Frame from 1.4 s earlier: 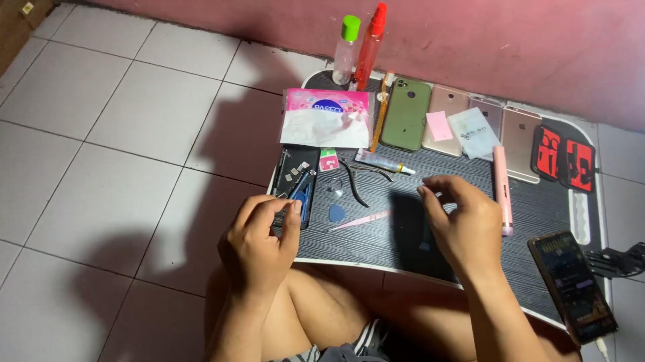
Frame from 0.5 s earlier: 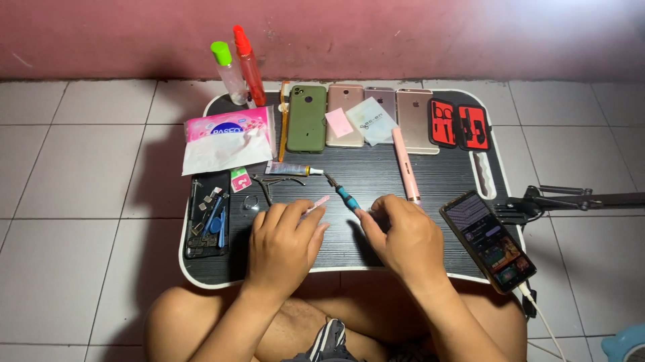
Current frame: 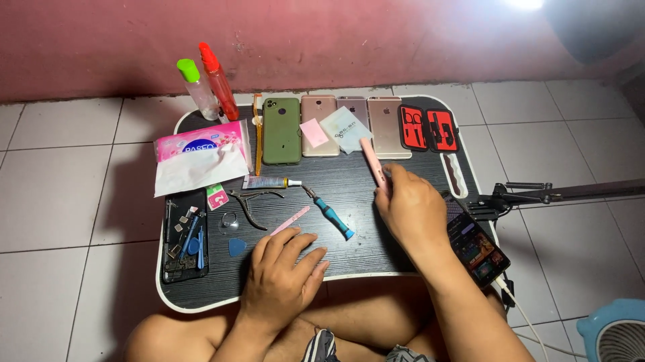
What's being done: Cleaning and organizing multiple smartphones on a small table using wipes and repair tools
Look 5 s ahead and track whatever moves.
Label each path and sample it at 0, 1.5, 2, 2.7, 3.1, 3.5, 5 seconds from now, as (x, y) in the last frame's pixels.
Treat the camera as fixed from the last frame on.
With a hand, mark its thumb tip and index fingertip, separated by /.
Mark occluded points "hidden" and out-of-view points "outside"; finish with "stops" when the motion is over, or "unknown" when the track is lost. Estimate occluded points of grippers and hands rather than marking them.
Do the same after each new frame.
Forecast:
pink pen-shaped tool: (376, 169) (420, 185) (433, 174) stops
translucent grey printed packet: (346, 130) (346, 130) (346, 130) (349, 129) (332, 168) (338, 181) (340, 174)
right hand: (383, 189)/(389, 169) (424, 173)/(429, 173) (373, 146)/(381, 141) (354, 156)/(356, 152) (329, 189)/(343, 192) (299, 134)/(308, 136) (353, 172)/(360, 171)

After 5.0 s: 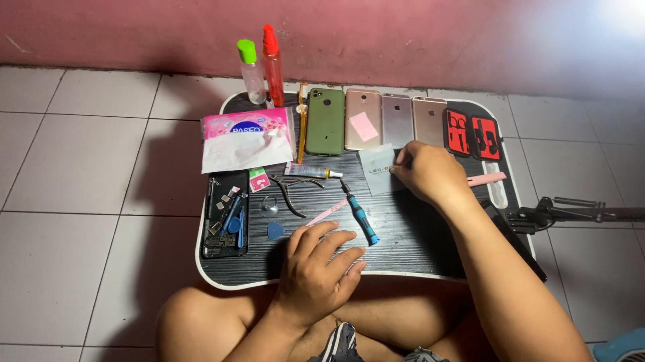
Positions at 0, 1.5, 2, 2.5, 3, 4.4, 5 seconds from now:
blue precision screwdriver: (359, 212) (358, 208) (362, 208) (369, 201) (359, 183) (357, 171) (357, 171)
translucent grey printed packet: (381, 169) (380, 177) (399, 174) (394, 183) hidden (410, 179) (410, 179)
large rose gold iPhone: (430, 124) (430, 124) (430, 124) (430, 124) (430, 124) (438, 126) (439, 110)
left hand: (361, 261)/(361, 251) (372, 228)/(367, 213) (392, 248)/(375, 223) (373, 232)/(373, 219) (367, 209)/(359, 198) (349, 237)/(344, 236) (359, 251)/(348, 226)
right hand: (395, 169)/(401, 168) (398, 155)/(393, 142) (391, 188)/(407, 185) (395, 182)/(410, 181) (378, 151)/(366, 130) (422, 140)/(428, 89) (420, 114)/(419, 89)

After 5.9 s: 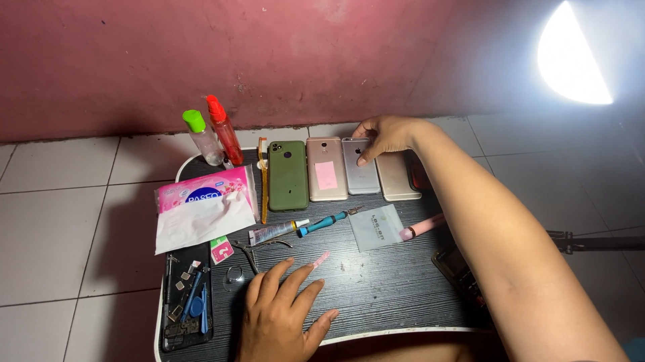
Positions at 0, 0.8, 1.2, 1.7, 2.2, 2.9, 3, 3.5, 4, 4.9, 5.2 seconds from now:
silver iPhone: (361, 166) (359, 160) (362, 150) (349, 252) (279, 320) (277, 314) (278, 314) (281, 311) (257, 319) (255, 356) (252, 344)
large rose gold iPhone: (397, 175) (397, 175) (397, 175) (397, 175) (397, 175) (372, 164) (365, 168) stops
red and black manicure kit case: (417, 175) (417, 175) (417, 175) (417, 175) (417, 175) (417, 175) (417, 175) (427, 165) stops
left hand: (336, 311)/(320, 284) (337, 312)/(320, 282) (339, 314)/(325, 282) (271, 282)/(305, 247) (249, 295)/(296, 255) (247, 291)/(295, 251) (247, 290)/(297, 252) (248, 290)/(298, 251) (224, 301)/(284, 254) (243, 288)/(318, 255) (245, 288)/(304, 256)
right hand: (360, 165)/(355, 139) (354, 157)/(352, 135) (357, 128)/(357, 125) (335, 191)/(339, 179) (365, 242)/(366, 229) (339, 201)/(358, 173) (348, 196)/(357, 169) (408, 167)/(421, 149) (351, 218)/(350, 187) (347, 206)/(322, 180) (340, 197)/(324, 195)

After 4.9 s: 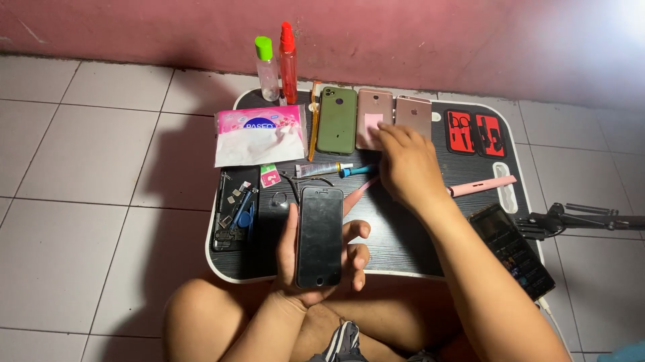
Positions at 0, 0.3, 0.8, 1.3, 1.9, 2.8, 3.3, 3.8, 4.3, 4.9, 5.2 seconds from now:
small pink cloth: (373, 124) (371, 133) (299, 205) (316, 245) (307, 259) (345, 245) (364, 233) (374, 226) (363, 227) (366, 209) (364, 206)
silver iPhone: (321, 236) (324, 232) (319, 235) (319, 238) (315, 227) (327, 224) (347, 218) (376, 216) (366, 215) (374, 214) (372, 212)
left hand: (292, 205)/(362, 190) (295, 205)/(348, 190) (288, 208)/(323, 180) (288, 212)/(318, 190) (278, 204)/(314, 181) (289, 203)/(321, 178) (307, 196)/(346, 173) (339, 189)/(384, 175) (329, 192)/(371, 175) (337, 186)/(388, 174) (334, 186)/(381, 170)
right hand: (391, 158)/(372, 129) (384, 150)/(367, 146) (315, 277)/(306, 222) (320, 296)/(320, 245) (311, 345)/(311, 259) (325, 318)/(346, 243) (356, 293)/(362, 230) (365, 271)/(373, 227) (359, 286)/(363, 228) (358, 264)/(365, 209) (352, 267)/(361, 206)

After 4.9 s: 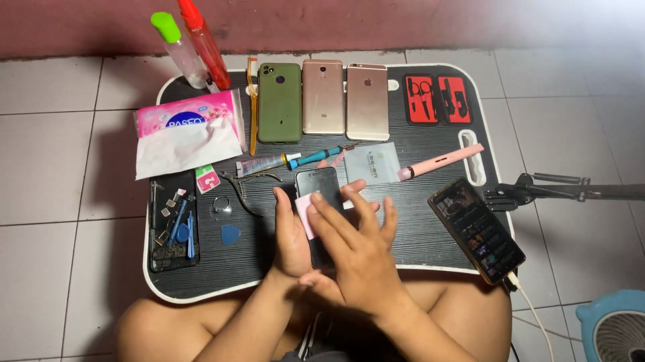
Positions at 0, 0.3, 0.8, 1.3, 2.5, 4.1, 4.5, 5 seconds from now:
small pink cloth: (306, 214) (303, 212) (330, 188) (312, 209) (343, 223) (321, 203) stops
silver iPhone: (322, 214) (320, 212) (325, 215) (331, 203) (330, 212) (334, 214) stops
left hand: (275, 188)/(335, 165) (272, 189)/(327, 162) (283, 188)/(337, 163) (286, 174)/(349, 156) (294, 193)/(320, 156) (332, 192)/(330, 159) stops
right hand: (302, 280)/(311, 210) (295, 285)/(305, 208) (315, 247)/(333, 183) (309, 271)/(318, 205) (328, 293)/(347, 221) outside outside outside

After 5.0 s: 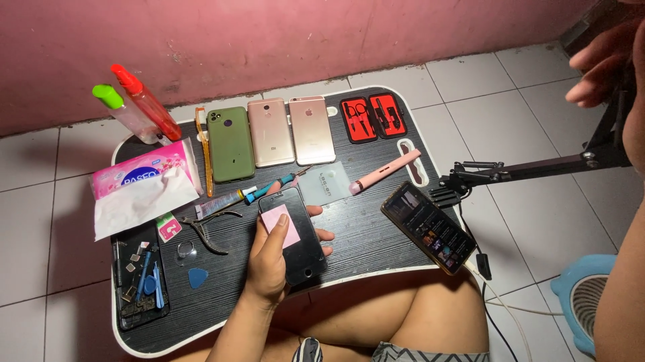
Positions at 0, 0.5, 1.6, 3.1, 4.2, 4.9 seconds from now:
small pink cloth: (280, 227) (279, 221) (293, 223) (317, 136) stops
silver iPhone: (291, 235) (290, 230) (301, 212) (284, 226) (289, 223) (305, 197)
left hand: (284, 216)/(280, 184) (283, 208)/(280, 179) (245, 196)/(298, 167) (236, 213)/(290, 196) (237, 207)/(294, 187) (255, 205)/(258, 176)

